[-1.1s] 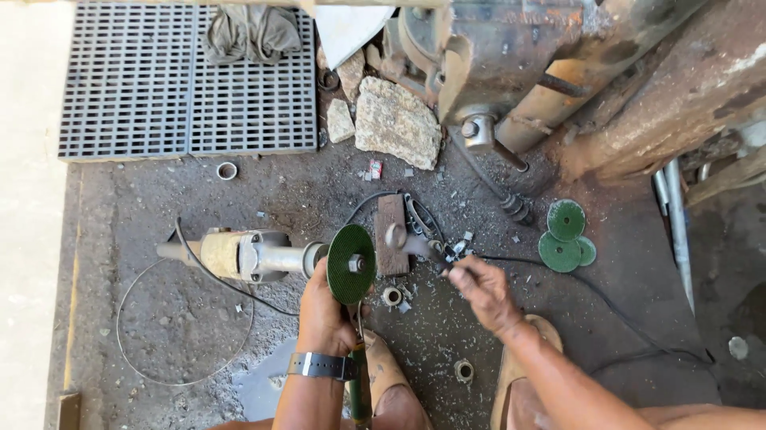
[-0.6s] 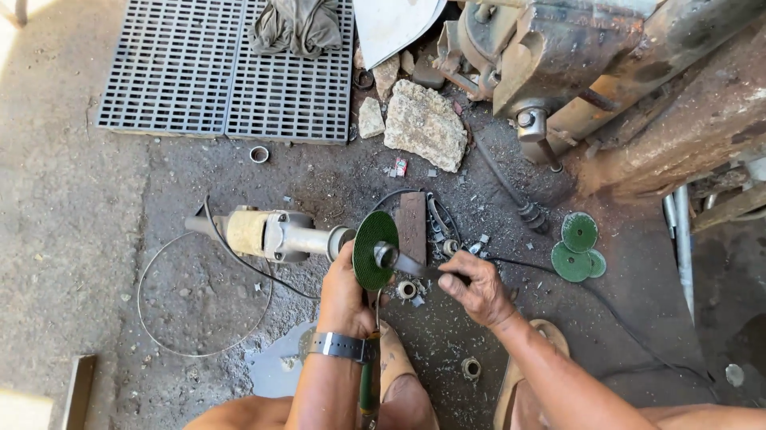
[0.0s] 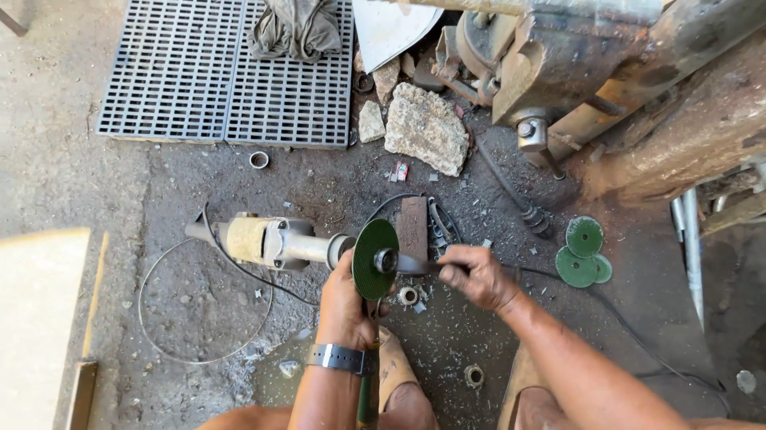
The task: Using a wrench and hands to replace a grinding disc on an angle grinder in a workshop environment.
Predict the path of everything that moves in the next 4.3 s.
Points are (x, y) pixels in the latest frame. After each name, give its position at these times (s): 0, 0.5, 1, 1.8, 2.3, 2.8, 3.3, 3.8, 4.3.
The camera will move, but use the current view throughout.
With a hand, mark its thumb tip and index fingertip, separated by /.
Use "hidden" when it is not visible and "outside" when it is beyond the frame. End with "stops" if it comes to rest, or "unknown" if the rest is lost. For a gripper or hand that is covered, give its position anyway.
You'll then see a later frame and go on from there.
long grinder with cream body and green disc: (287, 242) (288, 244) (288, 239) (321, 242) (324, 250) (323, 253) (320, 255) stops
bent dark metal wrench: (433, 268) (431, 266) (420, 286) (440, 310) (439, 317) (441, 324) (439, 321) (439, 312) (604, 273)
green-handled pipe wrench: (369, 364) (372, 364) (391, 347) hidden hidden hidden (418, 363) (435, 354) (640, 294)
left hand: (364, 253)/(375, 255) (365, 253)/(378, 251) (360, 239)/(374, 245) (411, 242)/(414, 260) (409, 260)/(421, 282) (409, 262)/(421, 284) (409, 265)/(421, 281) (373, 283)/(378, 252) (373, 272)/(375, 267)
right hand: (440, 269)/(434, 273) (436, 264)/(430, 260) (428, 299)/(415, 325) (446, 302)/(430, 335) (445, 310)/(432, 338) (441, 308)/(435, 334) (424, 326)/(435, 330) (421, 341)/(429, 326) (636, 314)/(623, 279)

